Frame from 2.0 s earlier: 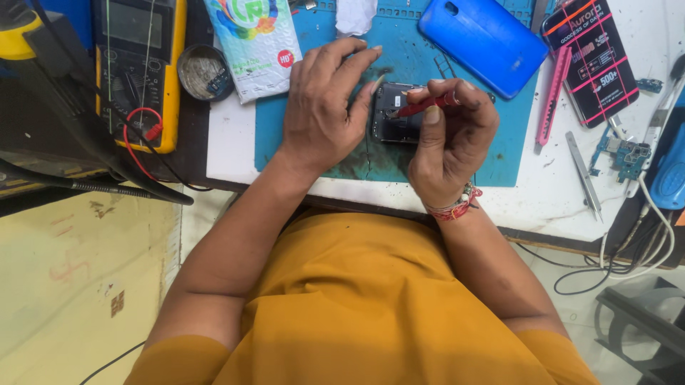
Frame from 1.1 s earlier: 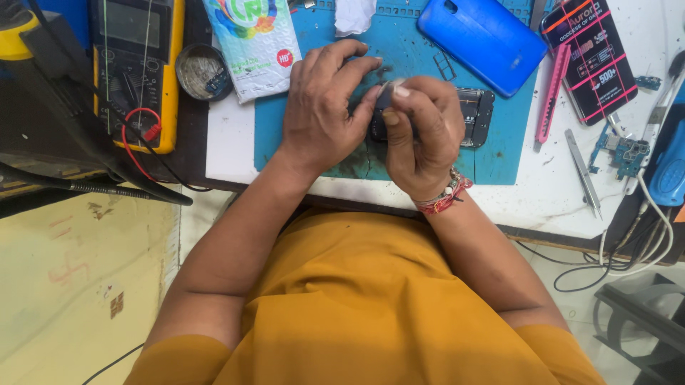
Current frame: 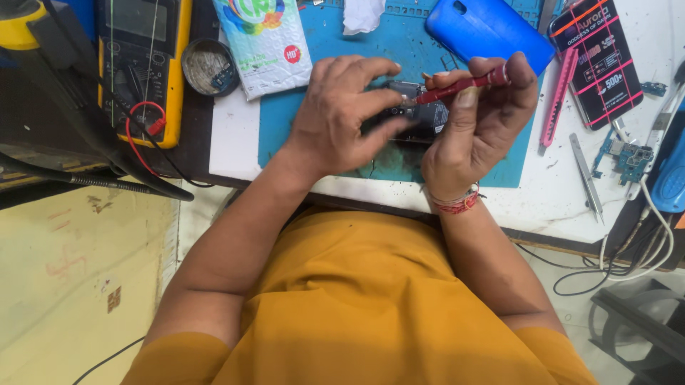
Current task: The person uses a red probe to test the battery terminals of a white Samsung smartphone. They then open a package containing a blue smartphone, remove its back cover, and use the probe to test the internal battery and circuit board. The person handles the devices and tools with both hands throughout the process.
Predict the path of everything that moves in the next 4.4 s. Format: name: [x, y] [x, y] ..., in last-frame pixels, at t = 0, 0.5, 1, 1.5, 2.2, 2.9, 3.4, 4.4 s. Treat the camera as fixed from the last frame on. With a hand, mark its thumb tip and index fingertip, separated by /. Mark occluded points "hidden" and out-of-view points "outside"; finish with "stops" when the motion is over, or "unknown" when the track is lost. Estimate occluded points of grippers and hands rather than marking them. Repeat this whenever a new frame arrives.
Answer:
red precision screwdriver: [458, 88] [414, 108] [401, 106] [390, 99] [393, 109] [457, 89] [456, 130] [425, 140]
left hand: [395, 125]/[395, 96] [375, 86]/[377, 52] [378, 91]/[377, 61] [378, 91]/[377, 61] [376, 91]/[378, 63] [397, 117]/[393, 102] [374, 81]/[378, 49] [377, 84]/[378, 62]
right hand: [470, 92]/[512, 67] [416, 114]/[439, 91] [389, 115]/[413, 89] [395, 108]/[392, 92] [403, 115]/[410, 93] [481, 94]/[519, 70] [468, 138]/[494, 120] [411, 145]/[422, 142]

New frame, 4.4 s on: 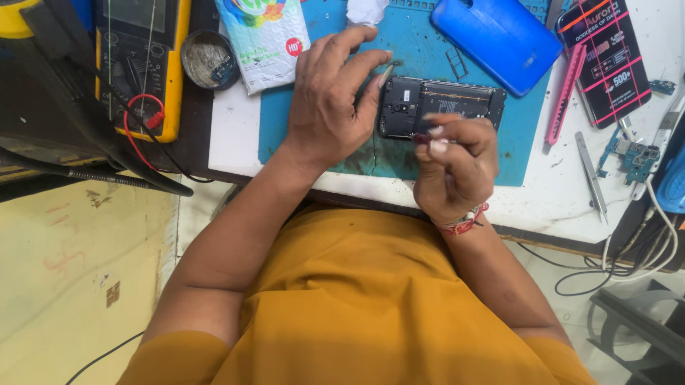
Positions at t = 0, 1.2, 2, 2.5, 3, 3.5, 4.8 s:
red precision screwdriver: [430, 137] [438, 125] [483, 115] [411, 129] [390, 119] [402, 112] hidden
left hand: [381, 77]/[383, 54] [387, 93]/[389, 66] [392, 94]/[392, 82] [378, 75]/[382, 49] [368, 75]/[380, 50] [375, 147]/[377, 102] [442, 157]/[444, 134]
right hand: [416, 141]/[427, 139] [454, 130]/[451, 112] [488, 120]/[535, 104] [407, 134]/[427, 127] [398, 119]/[394, 108] [399, 120]/[407, 106] [671, 222]/outside

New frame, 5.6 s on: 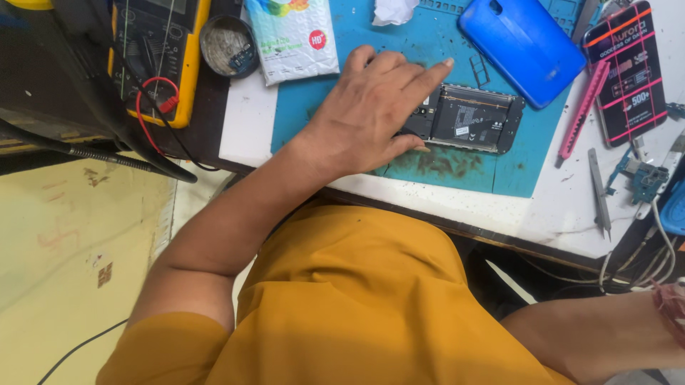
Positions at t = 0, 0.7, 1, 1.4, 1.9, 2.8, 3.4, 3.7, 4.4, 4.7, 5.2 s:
red precision screwdriver: hidden hidden hidden [583, 156] [468, 104] [394, 152] [405, 144] [413, 140] [459, 144] [458, 141] [440, 125]
black plastic motherboard cover: [422, 111] hidden hidden hidden [345, 68] stops
left hand: [420, 147]/[445, 63] [429, 87]/[425, 89] [448, 89]/[441, 89] [393, 74]/[389, 76] [421, 144]/[405, 120] [365, 113]/[377, 77] [379, 117]/[391, 84] [381, 120]/[391, 87] [401, 140]/[413, 123] [400, 137]/[412, 120] [399, 134]/[411, 119]

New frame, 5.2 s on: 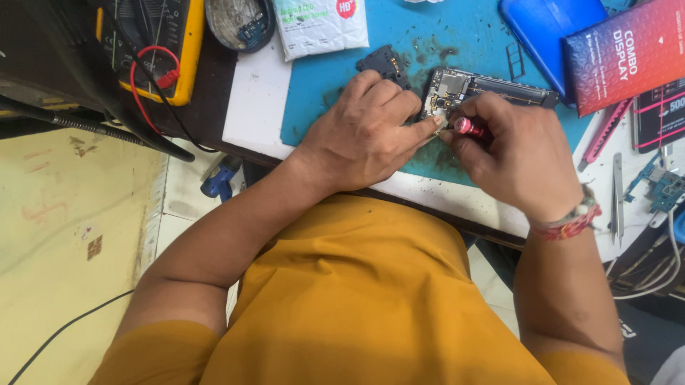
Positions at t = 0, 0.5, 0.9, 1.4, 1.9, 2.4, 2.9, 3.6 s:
red precision screwdriver: [469, 127] [489, 128] [467, 119] [517, 97] [461, 103] [652, 137] [616, 122] [588, 125]
opened black smartphone: [490, 102] [490, 102] [490, 102] [490, 102] [490, 102] [463, 118] [480, 122] [485, 127]
left hand: [423, 135]/[438, 119] [423, 134]/[437, 118] [425, 135]/[435, 118] [425, 133]/[438, 117] [424, 131]/[437, 118] [425, 142]/[446, 56] [408, 142]/[429, 59] [409, 144]/[432, 63]
right hand: [447, 137]/[465, 121] [454, 138]/[476, 131] [445, 135]/[464, 119] [488, 89]/[510, 91] [461, 106]/[471, 92] [621, 111]/[631, 101] [624, 122]/outside [592, 119]/[629, 111]

